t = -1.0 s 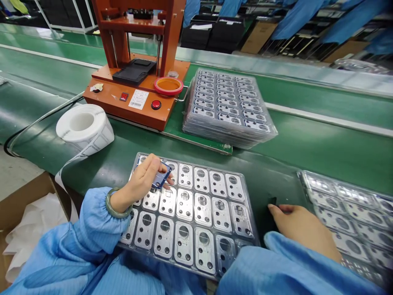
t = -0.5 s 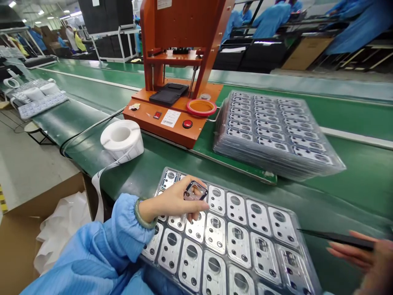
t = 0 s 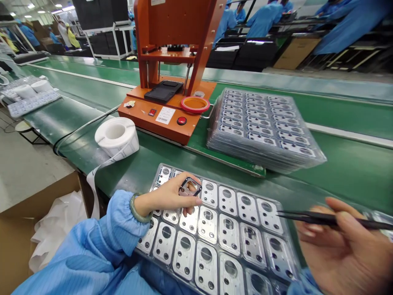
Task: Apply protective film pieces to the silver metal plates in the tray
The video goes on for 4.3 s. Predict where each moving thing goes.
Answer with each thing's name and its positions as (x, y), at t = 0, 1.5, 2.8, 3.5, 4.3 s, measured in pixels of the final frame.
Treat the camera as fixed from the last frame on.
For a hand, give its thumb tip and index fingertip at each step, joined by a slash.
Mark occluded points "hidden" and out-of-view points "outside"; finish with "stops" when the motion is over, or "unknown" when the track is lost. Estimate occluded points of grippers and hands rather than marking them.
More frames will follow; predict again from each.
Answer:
black tweezers: (332, 220) (252, 212) (251, 212) (249, 210) (245, 207)
silver metal plate with blue edging: (190, 188) (194, 204) (193, 203) (193, 203) (194, 208)
left hand: (204, 202)/(199, 185) (202, 215)/(205, 205) (202, 214)/(205, 205) (202, 214)/(205, 204) (203, 202)/(205, 207)
right hand: (333, 213)/(333, 204) (233, 202)/(249, 207) (232, 202)/(247, 207) (231, 201)/(245, 206) (231, 198)/(242, 201)

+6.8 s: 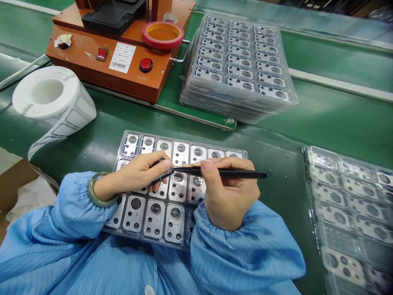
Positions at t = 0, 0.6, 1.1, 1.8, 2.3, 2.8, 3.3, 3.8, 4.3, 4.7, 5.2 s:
black tweezers: (221, 172) (219, 171) (220, 171) (219, 176) (218, 172) (221, 167) (215, 170) (264, 156) (280, 183) stops
silver metal plate with blue edging: (161, 170) (161, 170) (161, 171) (160, 167) (159, 166) (159, 169) (159, 168) (159, 158) (163, 164) (166, 170) (165, 167)
left hand: (173, 162)/(168, 171) (173, 162)/(169, 171) (174, 162)/(170, 170) (173, 166)/(167, 171) (173, 162)/(165, 168) (169, 160)/(169, 167) (166, 163)/(170, 164) (167, 166)/(165, 159) (172, 170)/(177, 154) (175, 178)/(182, 166) (175, 169)/(178, 157)
right hand: (200, 161)/(214, 164) (201, 160)/(213, 165) (201, 160)/(212, 163) (197, 163)/(208, 170) (199, 160)/(211, 164) (206, 156)/(216, 161) (196, 159)/(209, 163) (252, 159)/(251, 158) (178, 168)/(173, 171) (177, 173)/(178, 178) (173, 169)/(175, 169)

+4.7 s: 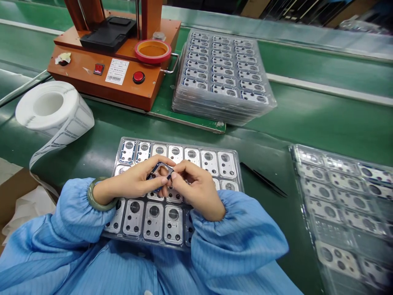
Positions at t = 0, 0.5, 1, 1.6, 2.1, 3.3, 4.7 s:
silver metal plate with blue edging: (161, 172) (160, 170) (163, 176) (163, 179) (163, 181) (163, 172) (159, 154)
left hand: (170, 179)/(176, 168) (169, 171)/(172, 159) (159, 162)/(165, 170) (158, 168)/(160, 174) (156, 171)/(156, 176) (163, 160)/(160, 166) (159, 153)/(157, 144)
right hand: (171, 175)/(172, 179) (168, 171)/(169, 171) (173, 172)/(176, 176) (173, 175)/(174, 178) (173, 176)/(175, 181) (169, 171)/(173, 179) (175, 162)/(174, 158)

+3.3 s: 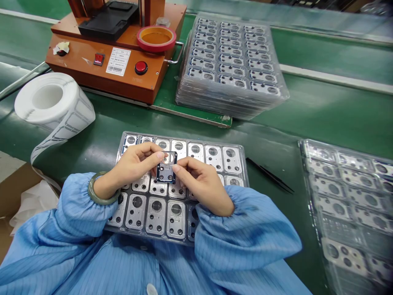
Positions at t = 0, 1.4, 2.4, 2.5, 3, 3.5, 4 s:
silver metal plate with blue edging: (166, 167) (162, 149) (162, 149) (158, 146) stops
white roll of protective film pieces: (50, 102) (50, 102) (50, 102) (50, 102) (59, 106) (67, 106) (63, 101)
left hand: (166, 154)/(163, 161) (162, 147)/(160, 139) (150, 141)/(155, 140) (142, 141)/(148, 140) (56, 163)/(23, 160) (48, 171)/(51, 172) (35, 192)/(33, 195)
right hand: (172, 166)/(176, 175) (179, 157)/(177, 152) (168, 167)/(162, 161) (169, 166)/(163, 160) (172, 159)/(169, 154) (75, 137)/(75, 123) (37, 118)/(49, 102)

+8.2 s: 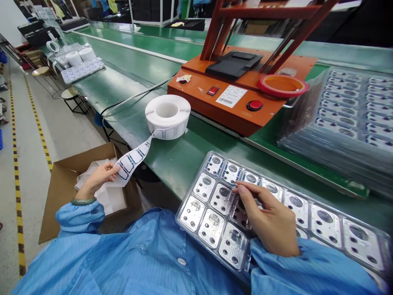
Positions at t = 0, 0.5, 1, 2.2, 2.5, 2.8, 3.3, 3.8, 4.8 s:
clear film piece with blue edges: hidden (123, 168) (121, 170) (196, 189) (237, 209) (257, 217) (285, 235) (320, 210) (285, 202)
left hand: (121, 167)/(116, 170) (118, 166)/(112, 160) (117, 168)/(112, 167) (189, 184)/(182, 177) (229, 204)/(220, 192) (247, 208)/(244, 196) (257, 202)/(266, 179) (298, 197)/(271, 199) (272, 200)/(267, 202)
right hand: (241, 189)/(236, 184) (240, 189)/(236, 184) (238, 190)/(235, 184) (238, 211)/(230, 201) (249, 223)/(243, 221) (284, 239)/(274, 241) (299, 244)/(292, 249) (344, 230)/(328, 235) (299, 213)/(294, 221)

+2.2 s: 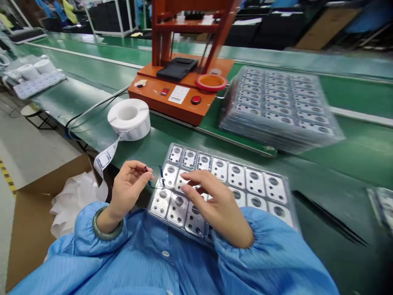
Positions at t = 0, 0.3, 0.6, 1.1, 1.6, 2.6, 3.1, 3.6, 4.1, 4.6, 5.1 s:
clear film piece with blue edges: (156, 176) (188, 184) (202, 186) (222, 194) (241, 169) (227, 171) stops
left hand: (150, 173)/(144, 168) (182, 181)/(175, 174) (194, 181)/(191, 172) (200, 174)/(202, 155) (228, 164)/(215, 171) (218, 172)/(216, 175) (218, 173)/(215, 174) (218, 173)/(215, 174) (218, 172)/(216, 174) (216, 174)/(215, 174) (215, 175)/(215, 174)
right hand: (185, 184)/(181, 179) (198, 192)/(195, 193) (221, 197)/(217, 201) (230, 198)/(228, 204) (251, 178)/(248, 186) (235, 177)/(234, 184) (233, 180)/(235, 188) stops

